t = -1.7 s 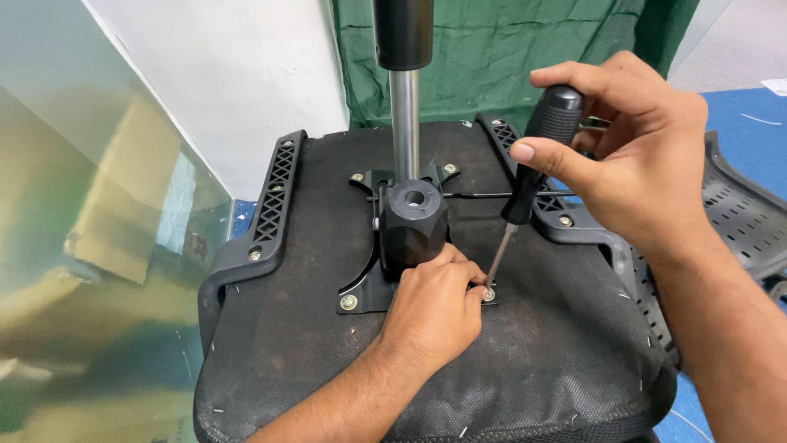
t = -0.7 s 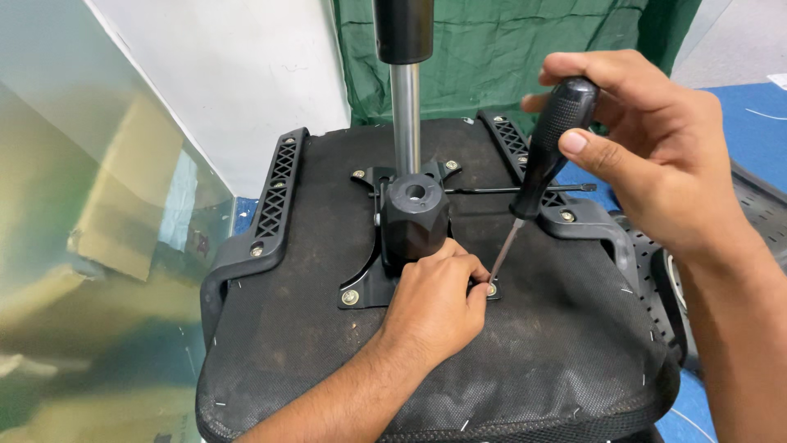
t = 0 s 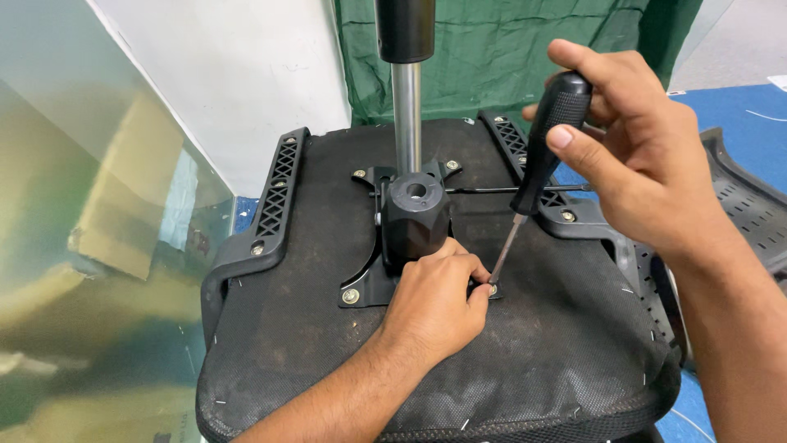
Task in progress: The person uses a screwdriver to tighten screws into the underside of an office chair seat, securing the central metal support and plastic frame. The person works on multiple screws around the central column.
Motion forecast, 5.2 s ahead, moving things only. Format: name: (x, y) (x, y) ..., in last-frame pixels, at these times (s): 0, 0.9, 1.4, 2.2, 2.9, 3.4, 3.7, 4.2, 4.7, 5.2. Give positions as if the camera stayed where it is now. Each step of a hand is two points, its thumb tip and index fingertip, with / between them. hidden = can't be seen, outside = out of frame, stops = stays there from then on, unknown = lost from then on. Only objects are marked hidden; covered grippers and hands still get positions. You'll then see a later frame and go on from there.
black-handled screwdriver: (540, 166) (525, 171) (533, 170) (528, 165) (535, 171) (533, 168) (525, 171) (534, 171) (538, 170) (543, 170)
right hand: (541, 140)/(553, 52) (525, 150)/(532, 61) (528, 151)/(551, 66) (521, 155)/(540, 61) (521, 161)/(561, 68) (547, 155)/(550, 64) (523, 156)/(534, 71) (528, 152)/(547, 69) (532, 143)/(557, 71) (537, 145)/(553, 58)

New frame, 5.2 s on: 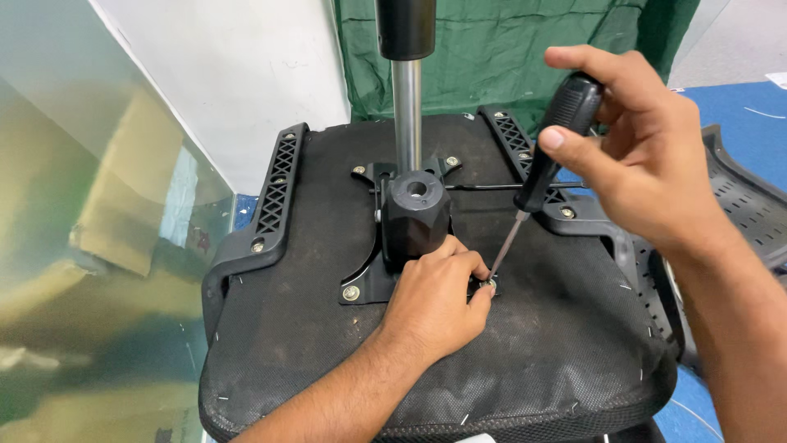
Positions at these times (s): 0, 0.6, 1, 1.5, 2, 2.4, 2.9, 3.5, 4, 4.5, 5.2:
black-handled screwdriver: (544, 166) (537, 165) (544, 165) (533, 170) (534, 167) (531, 174) (524, 181) (530, 173) stops
right hand: (537, 141)/(554, 53) (534, 148)/(543, 70) (533, 138)/(548, 63) (535, 158)/(535, 73) (517, 146)/(540, 70) (523, 153)/(540, 78) (518, 168)/(525, 96) (527, 165)/(536, 62) (521, 168)/(533, 83) (524, 176)/(521, 71) (515, 157)/(532, 83)

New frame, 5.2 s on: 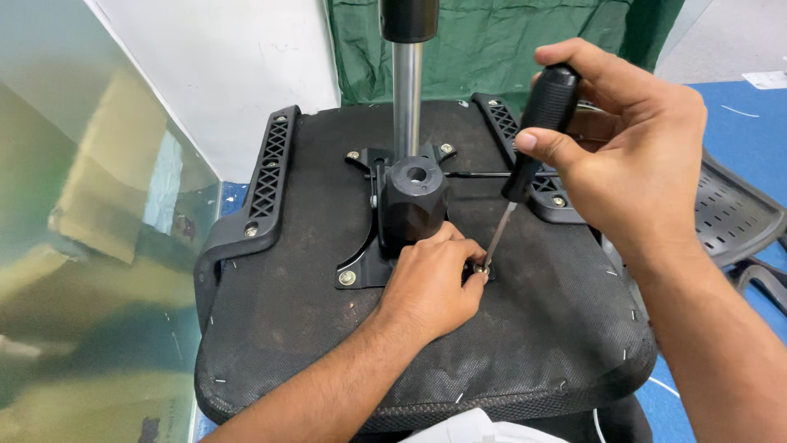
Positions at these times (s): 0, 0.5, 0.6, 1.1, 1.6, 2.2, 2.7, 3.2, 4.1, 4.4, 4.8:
black-handled screwdriver: (529, 156) (541, 154) (539, 152) (542, 149) (531, 159) (515, 147) (515, 160) (533, 160) (535, 156) (544, 154) (548, 158)
right hand: (519, 140)/(539, 65) (551, 152)/(555, 60) (549, 151)/(553, 64) (534, 140)/(549, 64) (546, 154)/(535, 51) (519, 137)/(512, 53) (508, 150)/(512, 64) (532, 145)/(525, 54) (546, 150)/(547, 40) (548, 146)/(561, 51) (550, 145)/(571, 60)

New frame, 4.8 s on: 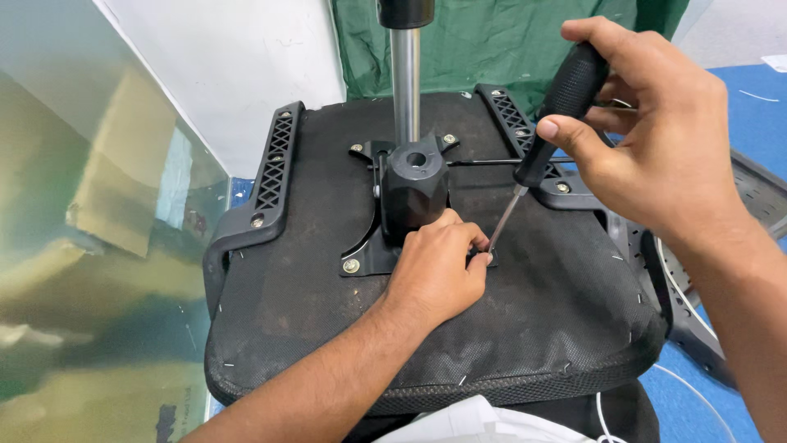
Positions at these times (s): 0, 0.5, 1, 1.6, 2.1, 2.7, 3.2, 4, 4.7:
black-handled screwdriver: (546, 140) (544, 137) (558, 140) (534, 140) (527, 140) (524, 138) (519, 139) (519, 138) (537, 138)
right hand: (548, 127)/(567, 40) (560, 124)/(552, 45) (557, 122)/(584, 49) (543, 117)/(545, 34) (536, 124)/(536, 32) (508, 121)/(529, 42) (516, 124)/(522, 23) (510, 128)/(527, 30) (524, 129)/(569, 35)

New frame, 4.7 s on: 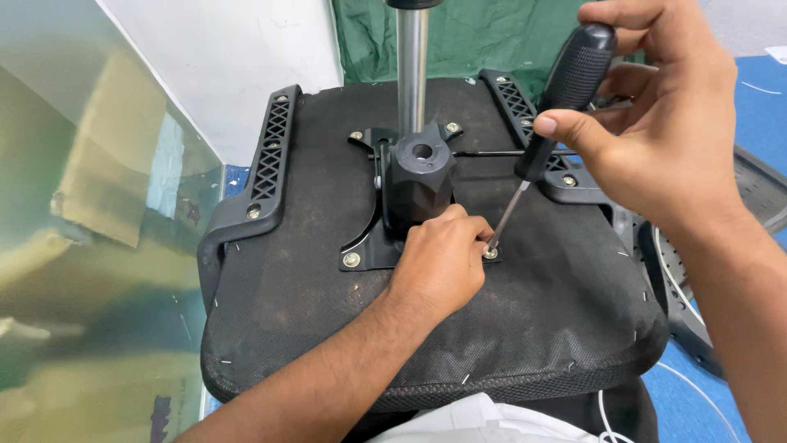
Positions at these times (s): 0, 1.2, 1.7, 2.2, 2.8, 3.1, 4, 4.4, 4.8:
black-handled screwdriver: (548, 130) (543, 130) (538, 133) (538, 127) (543, 128) (526, 133) (529, 130) (550, 128) (546, 131)
right hand: (535, 120)/(585, 22) (547, 123)/(561, 12) (537, 120)/(558, 32) (552, 122)/(557, 19) (529, 115)/(552, 26) (520, 122)/(538, 15) (536, 107)/(529, 22) (548, 99)/(571, 27) (546, 114)/(552, 25)

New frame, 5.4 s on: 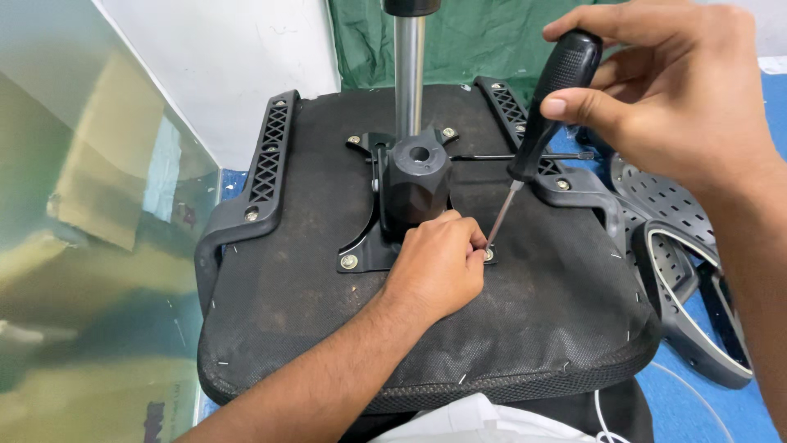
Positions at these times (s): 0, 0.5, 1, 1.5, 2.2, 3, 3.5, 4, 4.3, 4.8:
black-handled screwdriver: (539, 133) (525, 139) (543, 133) (534, 128) (586, 147) (649, 167) (640, 159) (679, 87) (651, 90) (635, 90)
left hand: (480, 254)/(479, 252) (481, 255)/(478, 253) (482, 255)/(477, 252) (487, 256)/(480, 251) (489, 258)/(486, 250) (560, 167)/(573, 161) (562, 188)/(563, 166) (560, 191)/(560, 174) (562, 190)/(566, 172) (562, 190)/(567, 172)
right hand: (552, 107)/(559, 43) (555, 112)/(530, 27) (549, 112)/(569, 26) (523, 110)/(540, 14) (558, 151)/(676, 94) (654, 145)/(769, 104) (661, 131)/(732, 84) (743, 47)/(703, 68) (707, 43)/(693, 50) (653, 37)/(681, 29)

